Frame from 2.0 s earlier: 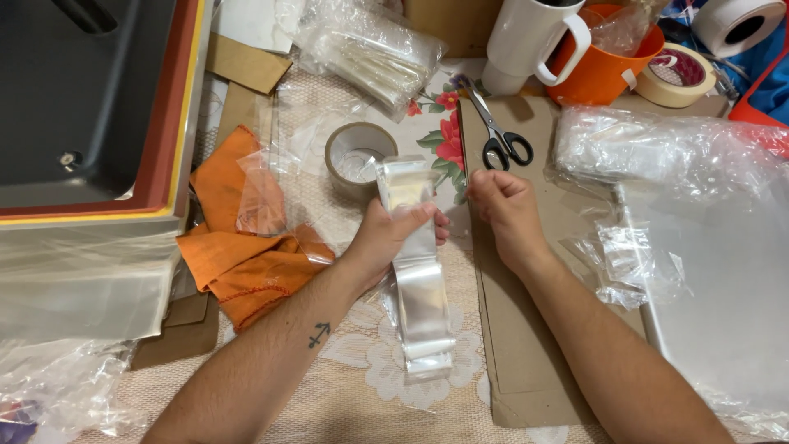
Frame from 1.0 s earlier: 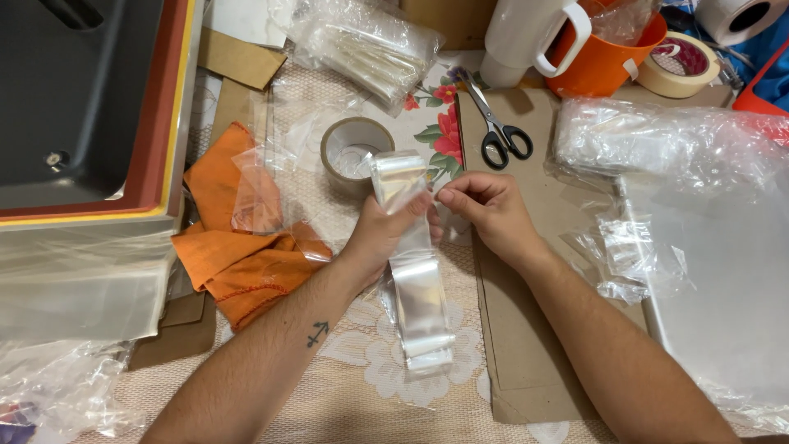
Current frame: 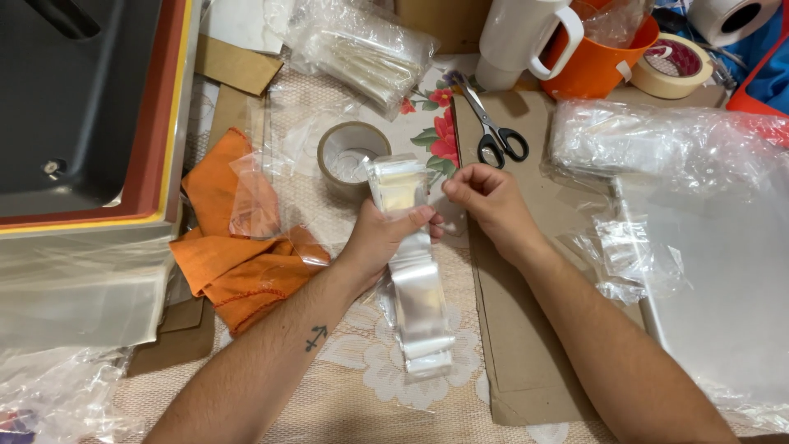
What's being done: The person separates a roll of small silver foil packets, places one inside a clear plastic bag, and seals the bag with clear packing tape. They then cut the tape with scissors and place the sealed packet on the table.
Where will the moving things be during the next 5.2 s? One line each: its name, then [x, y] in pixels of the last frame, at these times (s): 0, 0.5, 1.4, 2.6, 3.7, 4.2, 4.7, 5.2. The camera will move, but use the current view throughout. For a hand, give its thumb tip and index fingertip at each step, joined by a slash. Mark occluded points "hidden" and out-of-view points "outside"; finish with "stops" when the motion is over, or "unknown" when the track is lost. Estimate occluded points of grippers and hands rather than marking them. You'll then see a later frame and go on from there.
left hand: [439, 210]/[431, 205] [424, 202]/[423, 200] [431, 204]/[426, 199] [441, 212]/[432, 198] [409, 178]/[421, 191] [408, 180]/[418, 184] stops
right hand: [439, 182]/[446, 189] [456, 261]/[452, 274] [450, 191]/[447, 223] [414, 201]/[423, 206] [431, 260]/[435, 261] [414, 246]/[390, 232] [407, 241]/[402, 232] [412, 232]/[405, 219]

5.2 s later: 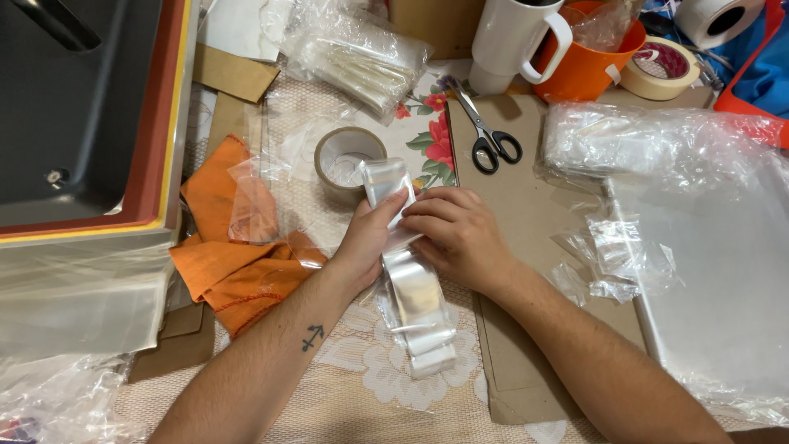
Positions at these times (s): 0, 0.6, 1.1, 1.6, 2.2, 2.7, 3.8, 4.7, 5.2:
stack of long clear plastic bags: [406, 265] [407, 265] [407, 265] [412, 256] [370, 221] [387, 251] [381, 247] [330, 206] [310, 203]
small folded silvery packet: hidden [415, 189] [526, 204] stops
left hand: [407, 187]/[414, 191] [374, 169]/[420, 194] [417, 199]/[421, 194] [447, 205]/[454, 186] [371, 148]/[381, 134] [395, 166]/[405, 151] [385, 157]/[408, 166] [318, 125]/[335, 118] [297, 131]/[316, 125]
right hand: [409, 236]/[402, 224] [431, 202]/[423, 200] [536, 186]/[539, 180] [418, 254]/[425, 228] [406, 288]/[406, 290] [405, 270]/[373, 266] [381, 271]/[338, 292] [399, 314]/[380, 293] [408, 297]/[384, 288]

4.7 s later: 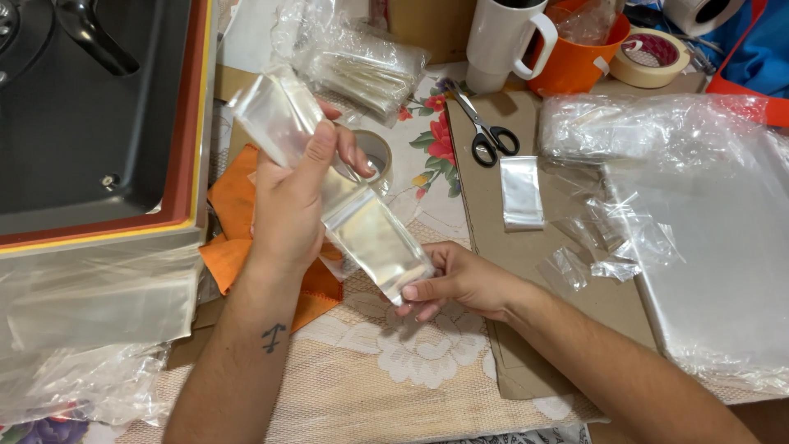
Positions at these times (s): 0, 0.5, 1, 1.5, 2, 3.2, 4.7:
stack of long clear plastic bags: [338, 195] [320, 192] [309, 191] [387, 242] [408, 266] [388, 258] [453, 297]
left hand: [323, 120]/[338, 114] [305, 123]/[321, 119] [271, 119]/[282, 112] [396, 196]/[409, 190] [410, 194]/[427, 194] [347, 183]/[376, 187] [443, 355]/[490, 274]
right hand: [406, 294]/[388, 277] [414, 280]/[391, 273] [423, 267]/[419, 263] [417, 291]/[409, 234] [405, 267]/[398, 275] [409, 289]/[413, 299] [440, 281]/[427, 276]

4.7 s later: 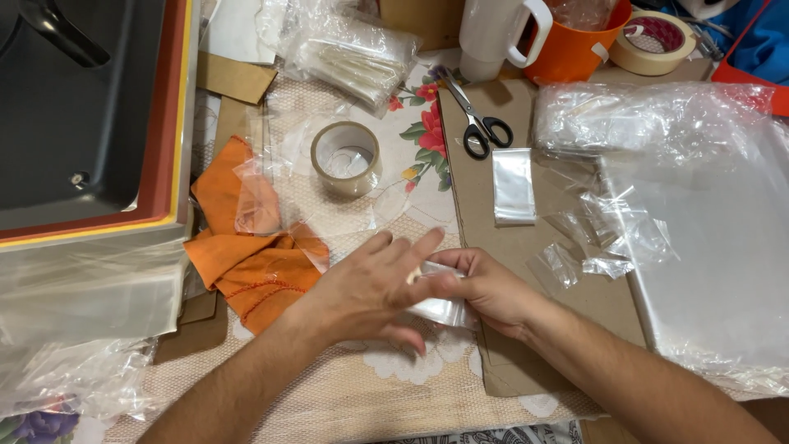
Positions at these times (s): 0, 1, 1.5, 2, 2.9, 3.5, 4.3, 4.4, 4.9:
stack of long clear plastic bags: [434, 296] [404, 254] [411, 270] [386, 256] [399, 306] [402, 308] [405, 311] [406, 313] [399, 308]
single long clear plastic bag: hidden hidden hidden hidden hidden [422, 268] [438, 249] [444, 245] [465, 189]
left hand: [424, 354]/[468, 276] [385, 250]/[379, 232] [386, 275]/[403, 226] [384, 289]/[384, 213] [403, 343]/[424, 327] [405, 341]/[443, 302] [405, 347]/[448, 305] [404, 350]/[447, 308] [395, 352]/[443, 305]
right hand: [422, 280]/[412, 273] [419, 254]/[417, 240] [400, 278]/[398, 253] [474, 242]/[401, 245] [425, 273]/[421, 264] [437, 259]/[434, 249] [459, 230]/[459, 220] [465, 220]/[463, 209] [544, 129]/[543, 120]

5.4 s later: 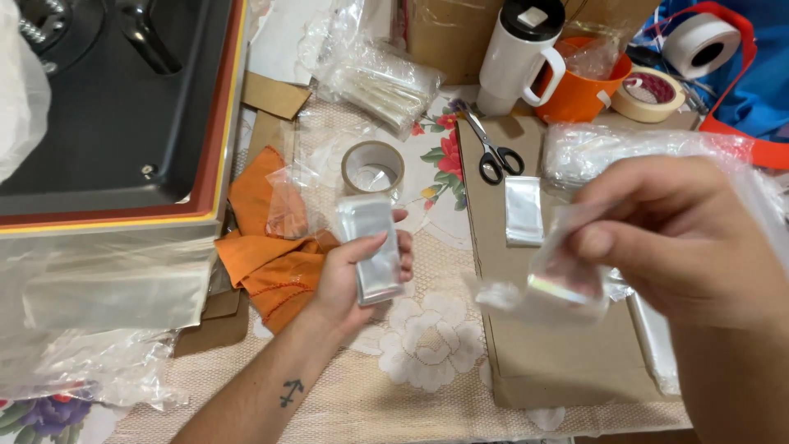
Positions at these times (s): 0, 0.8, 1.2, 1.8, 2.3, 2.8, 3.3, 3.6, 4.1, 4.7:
stack of long clear plastic bags: [372, 249] [418, 259] [426, 265] [448, 229] [429, 238] [423, 259] [420, 266] [417, 268] [423, 262] [430, 243]
left hand: [388, 237]/[405, 216] [415, 221]/[456, 231] [449, 259]/[461, 252] [410, 258]/[391, 242] [441, 291]/[430, 255] [428, 300]/[394, 210] [433, 289]/[403, 212] [430, 279]/[399, 207] [422, 284]/[398, 204] [423, 289]/[383, 215]
right hand: [587, 245]/[575, 219] [429, 223]/[426, 220] [436, 245]/[428, 240] [445, 221]/[446, 215] [426, 238]/[427, 237] [422, 273]/[414, 257] [428, 261]/[429, 198] [412, 256]/[399, 254] [418, 253]/[421, 254] [446, 232]/[442, 243]

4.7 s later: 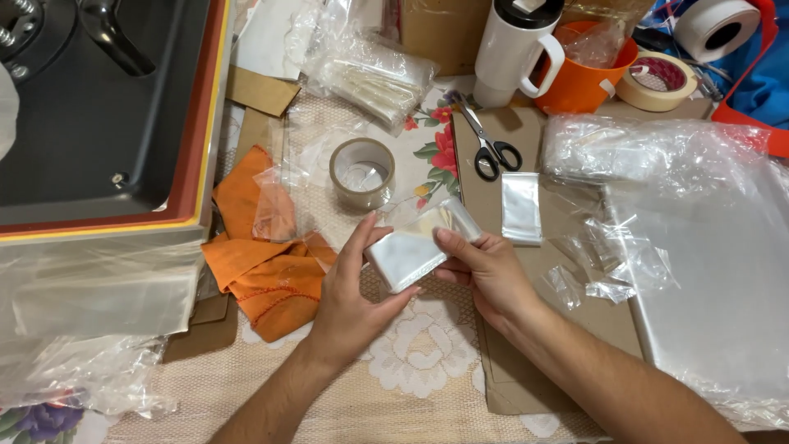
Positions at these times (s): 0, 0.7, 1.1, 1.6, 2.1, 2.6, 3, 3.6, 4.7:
stack of long clear plastic bags: [422, 244] [421, 277] [424, 278] [430, 269] [451, 244] [463, 229] [460, 231] [451, 244] [449, 245]
clear plastic wrapper sheet: hidden hidden [355, 243] [359, 238] [359, 234] [358, 209] [357, 210] [352, 242] [351, 241]
left hand: [414, 292]/[370, 217] [392, 309]/[408, 280] [314, 229]/[302, 189] [330, 252]/[336, 237] [365, 272]/[382, 245] [366, 230]/[383, 216] [349, 213]/[359, 208] [357, 296]/[364, 281] [356, 274]/[356, 279]
right hand: [438, 231]/[435, 242] [433, 273]/[428, 271] [434, 278]/[428, 256] [438, 272]/[436, 249] [461, 244]/[461, 228] [474, 235]/[474, 220] [475, 237]/[474, 221] [464, 248]/[466, 226] [464, 251]/[467, 229]

